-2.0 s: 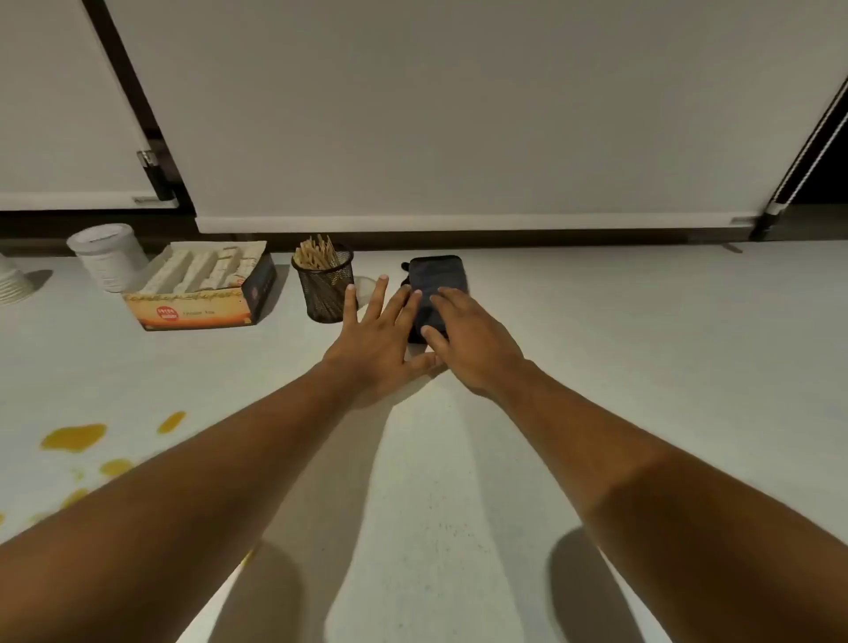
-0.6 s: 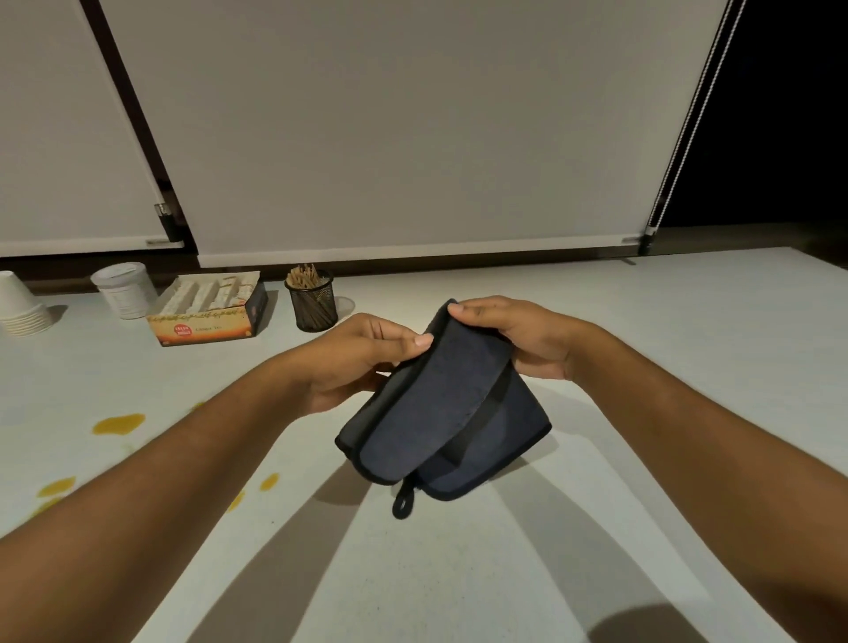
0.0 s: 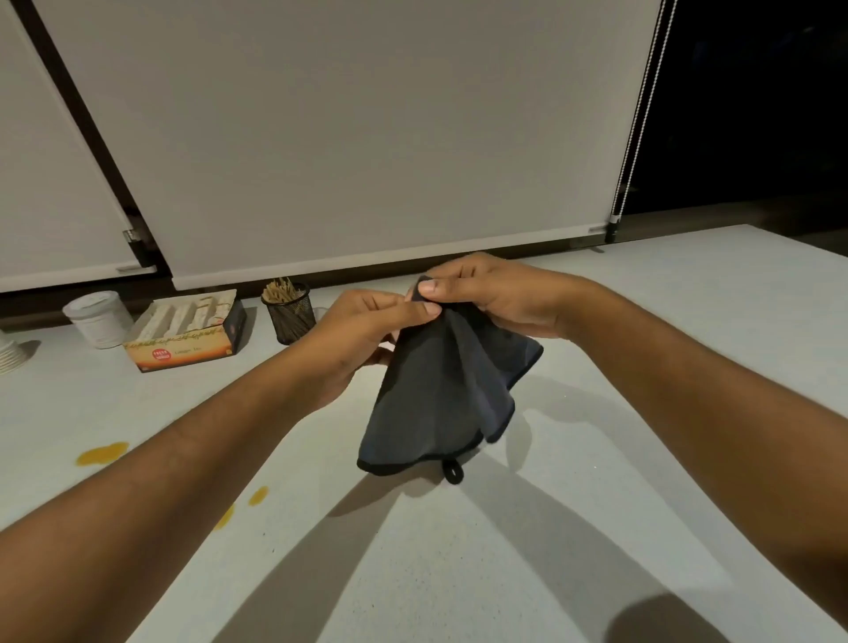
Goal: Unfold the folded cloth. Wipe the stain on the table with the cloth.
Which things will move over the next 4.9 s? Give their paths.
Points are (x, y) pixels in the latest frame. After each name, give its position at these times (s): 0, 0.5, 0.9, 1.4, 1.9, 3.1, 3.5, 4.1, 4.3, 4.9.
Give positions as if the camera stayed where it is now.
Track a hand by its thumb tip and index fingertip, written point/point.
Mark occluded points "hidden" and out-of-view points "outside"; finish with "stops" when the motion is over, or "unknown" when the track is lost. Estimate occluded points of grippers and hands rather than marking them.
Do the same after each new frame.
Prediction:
dark blue-grey cloth: (443, 384) (398, 369) (386, 353) (380, 415) (391, 445) (156, 600) (238, 451) (210, 434) (103, 488) (82, 480)
left hand: (430, 303)/(441, 322) (408, 283)/(410, 295) (360, 271)/(360, 286) (306, 449)/(320, 439) (248, 521)/(272, 500) outside outside outside outside outside
right hand: (424, 285)/(406, 307) (438, 365)/(447, 335) (464, 334)/(453, 329) (446, 438)/(437, 434) (330, 435)/(358, 394) (75, 613)/(136, 521) (176, 449)/(221, 409) (151, 432)/(188, 394) (23, 497)/(74, 444) outside/(48, 443)

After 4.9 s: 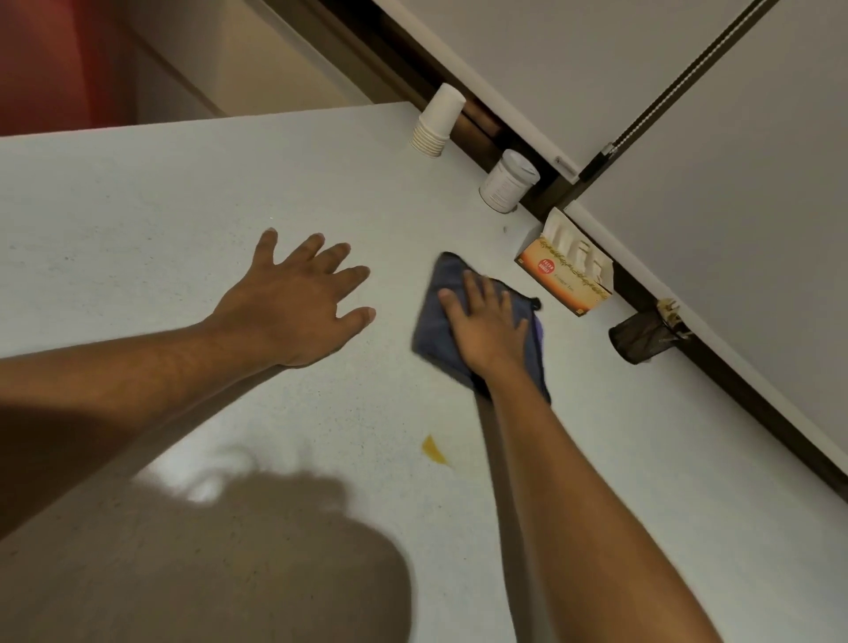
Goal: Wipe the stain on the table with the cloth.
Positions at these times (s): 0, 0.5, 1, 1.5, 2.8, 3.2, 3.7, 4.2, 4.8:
dark blue-grey cloth: (478, 329) (575, 405) (536, 370) (495, 315) (608, 490) (469, 533) (596, 529) (457, 354) (532, 354)
left hand: (371, 303)/(363, 259) (372, 301)/(364, 261) (370, 302)/(362, 258) (372, 303)/(364, 257) (372, 305)/(365, 259) (367, 296)/(362, 257) (360, 295)/(360, 259) stops
right hand: (444, 289)/(468, 271) (556, 351)/(587, 366) (502, 341)/(515, 315) (473, 274)/(503, 277) (574, 444)/(596, 420) (415, 481)/(458, 413) (559, 471)/(589, 445) (411, 315)/(439, 286) (498, 330)/(511, 305)

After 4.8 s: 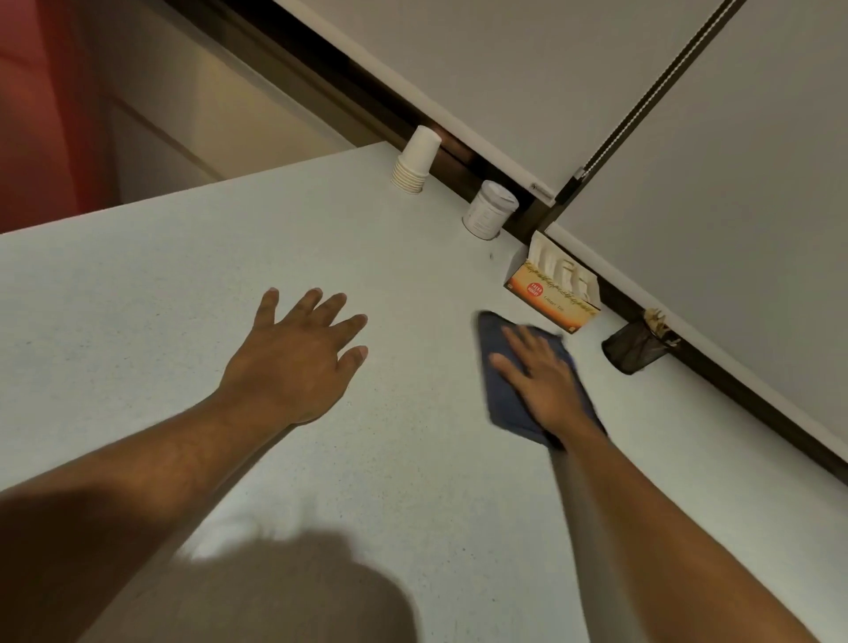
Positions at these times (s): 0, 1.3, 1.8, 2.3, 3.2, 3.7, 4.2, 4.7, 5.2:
dark blue-grey cloth: (533, 379) (517, 478) (505, 557) (532, 597) (619, 455) (617, 498) (439, 324) (463, 400) (446, 527)
right hand: (497, 359)/(506, 332) (470, 439)/(497, 399) (452, 557)/(454, 472) (476, 564)/(491, 485) (584, 410)/(611, 402) (570, 456)/(589, 429) (396, 297)/(420, 278) (423, 359)/(464, 346) (376, 496)/(413, 422)

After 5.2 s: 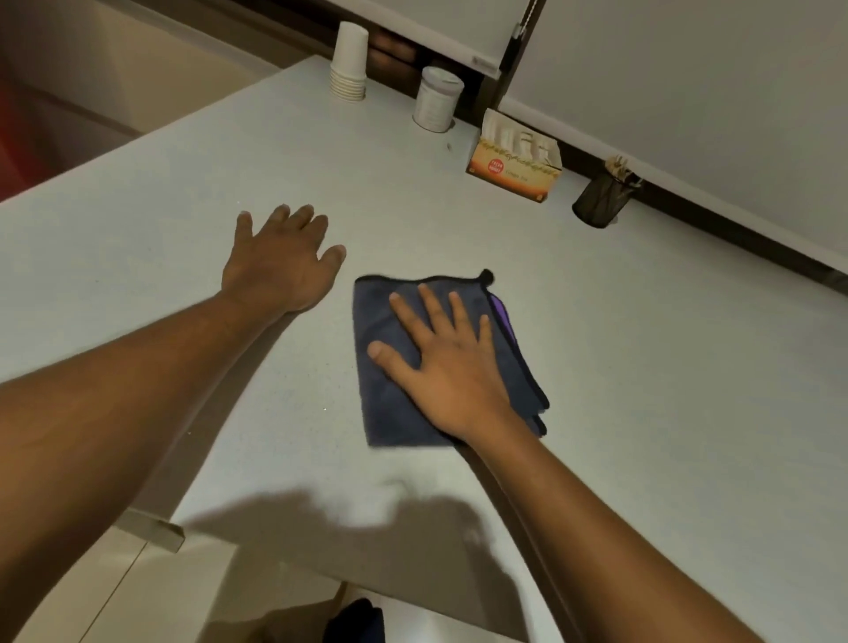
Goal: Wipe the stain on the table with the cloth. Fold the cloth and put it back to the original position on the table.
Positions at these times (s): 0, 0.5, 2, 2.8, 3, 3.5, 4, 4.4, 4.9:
dark blue-grey cloth: (441, 361) (652, 389) (395, 334) (399, 286) (339, 330) (309, 369) (300, 380) (300, 386) (320, 396)
left hand: (338, 243)/(317, 217) (338, 244)/(318, 213) (273, 335)/(288, 310) (248, 171)/(288, 169) (237, 158)/(281, 167) (185, 354)/(218, 341) (161, 433)/(205, 408) (163, 441)/(205, 410) (89, 285)/(138, 263)
right hand: (376, 345)/(396, 291) (605, 364)/(618, 333) (367, 434)/(385, 439) (534, 225)/(512, 219) (482, 239)/(463, 252) (431, 364)/(414, 358) (371, 377)/(366, 379) (291, 358)/(276, 315) (281, 389)/(277, 359)

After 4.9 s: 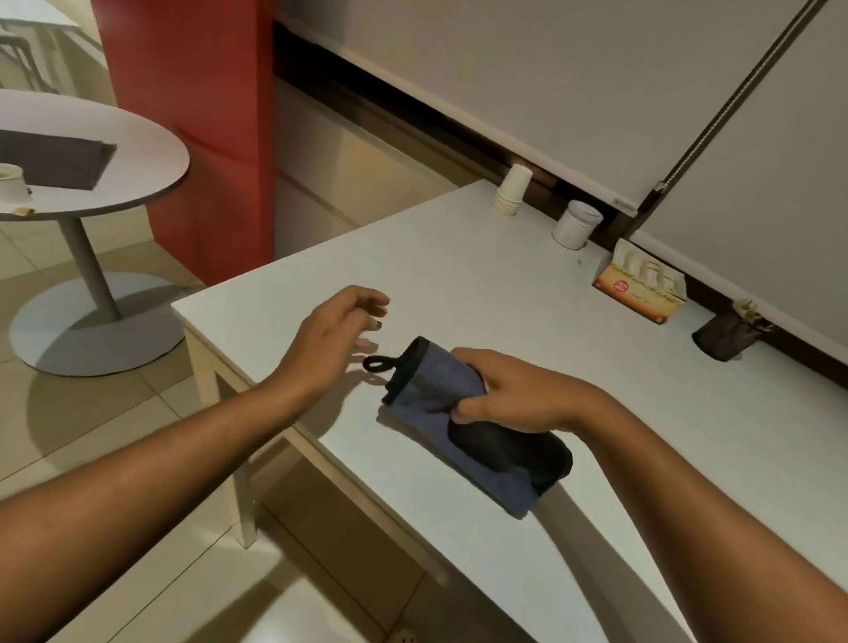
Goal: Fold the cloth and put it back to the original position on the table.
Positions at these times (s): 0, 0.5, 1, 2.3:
dark blue-grey cloth: (473, 424) (704, 496) outside (811, 400)
left hand: (365, 315)/(390, 308) (700, 472)/(699, 474) outside (816, 396)/(807, 385)
right hand: (451, 410)/(448, 390) (722, 441)/(723, 416) outside (812, 393)/(800, 394)

